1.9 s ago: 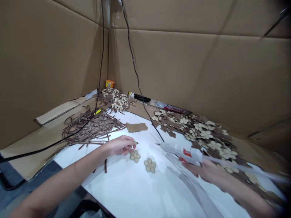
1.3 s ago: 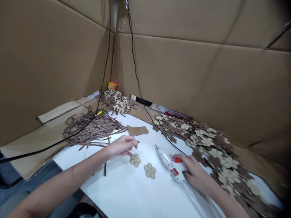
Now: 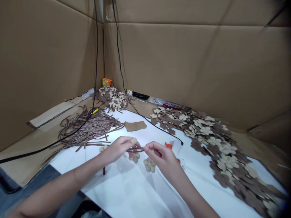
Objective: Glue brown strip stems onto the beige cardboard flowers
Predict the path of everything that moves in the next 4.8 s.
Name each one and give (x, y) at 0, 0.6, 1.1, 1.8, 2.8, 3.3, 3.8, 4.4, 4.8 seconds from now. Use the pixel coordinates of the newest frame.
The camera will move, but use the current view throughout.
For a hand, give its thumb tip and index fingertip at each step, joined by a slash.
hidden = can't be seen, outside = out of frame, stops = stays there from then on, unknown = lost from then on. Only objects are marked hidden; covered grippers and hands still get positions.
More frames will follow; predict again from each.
folded brown strip: (136, 150) (137, 154) (138, 152) (139, 151) (143, 147) (140, 148) (142, 146) (132, 152) (134, 153)
left hand: (140, 140)/(141, 151) (142, 145)/(143, 154) (143, 149)/(140, 155) (143, 148)/(141, 157) (144, 143)/(141, 150) (143, 141)/(141, 150) (143, 144)/(140, 149) (132, 151)/(134, 155) (133, 150)/(132, 154)
right hand: (145, 146)/(145, 154) (146, 146)/(146, 150) (147, 145)/(146, 150) (146, 146)/(144, 151) (147, 147)/(145, 152) (146, 145)/(145, 151) (145, 146)/(144, 151) (142, 170)/(135, 159) (143, 170)/(135, 158)

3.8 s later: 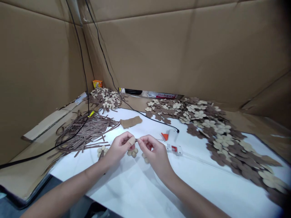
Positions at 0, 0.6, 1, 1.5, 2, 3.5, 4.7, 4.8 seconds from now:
folded brown strip: (136, 140) (129, 148) (131, 149) (131, 150) hidden hidden (130, 149) (130, 150)
left hand: (136, 138)/(134, 144) (129, 147)/(131, 151) (130, 146)/(130, 150) (130, 146)/(130, 151) (130, 147)/(130, 151) (127, 146)/(129, 149) (130, 146)/(130, 150) (130, 147)/(130, 150)
right hand: (139, 140)/(139, 145) (140, 164)/(133, 154) (142, 163)/(132, 154) (142, 162)/(133, 151) (144, 160)/(134, 150) (147, 165)/(136, 147) (146, 166)/(132, 152) (145, 166)/(131, 152)

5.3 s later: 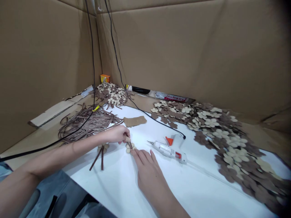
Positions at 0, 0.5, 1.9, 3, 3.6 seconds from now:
left hand: (127, 139)/(129, 141) (128, 135)/(129, 128) (114, 142)/(113, 144) (120, 164)/(134, 150) (126, 166)/(137, 154)
right hand: (145, 168)/(131, 151) (144, 167)/(131, 150) (144, 168)/(130, 150) (145, 168)/(132, 152) (157, 160)/(148, 162)

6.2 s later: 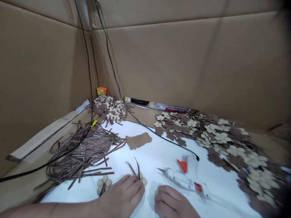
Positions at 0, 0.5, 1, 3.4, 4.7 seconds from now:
white hot glue gun: (186, 182) (186, 182) (186, 182) (202, 198) outside
left hand: (138, 203)/(144, 188) (138, 216)/(147, 195) outside/(145, 208) outside/(142, 213) outside/(142, 210)

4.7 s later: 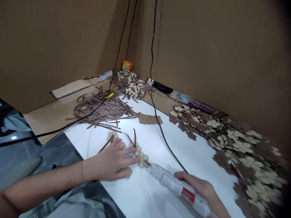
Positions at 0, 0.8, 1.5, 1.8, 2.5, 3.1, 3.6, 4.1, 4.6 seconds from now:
white hot glue gun: (177, 188) (177, 188) (176, 188) (177, 179) (175, 162) (191, 160) (177, 163) (177, 159) (177, 152)
left hand: (130, 169)/(140, 160) (129, 169)/(140, 160) (129, 169)/(140, 160) (130, 169)/(140, 160) (131, 170)/(140, 160) (131, 169)/(140, 161) (132, 170)/(140, 161) (132, 169)/(138, 161) (135, 167)/(139, 158)
right hand: (183, 186)/(175, 181) (185, 187)/(176, 181) (185, 187)/(175, 181) (176, 182)/(178, 185) (167, 169)/(185, 180) (189, 164)/(188, 161) (193, 171)/(187, 157) unknown

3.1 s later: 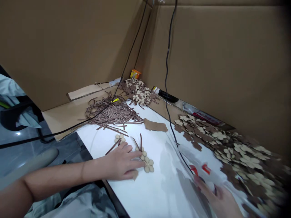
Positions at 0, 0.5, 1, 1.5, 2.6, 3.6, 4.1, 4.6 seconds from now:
white hot glue gun: (196, 168) (182, 172) (182, 166) (183, 157) stops
folded brown strip: hidden hidden hidden hidden (156, 139) (146, 156) (148, 162) (148, 158)
right hand: (194, 173)/(193, 170) (198, 182)/(192, 167) unknown

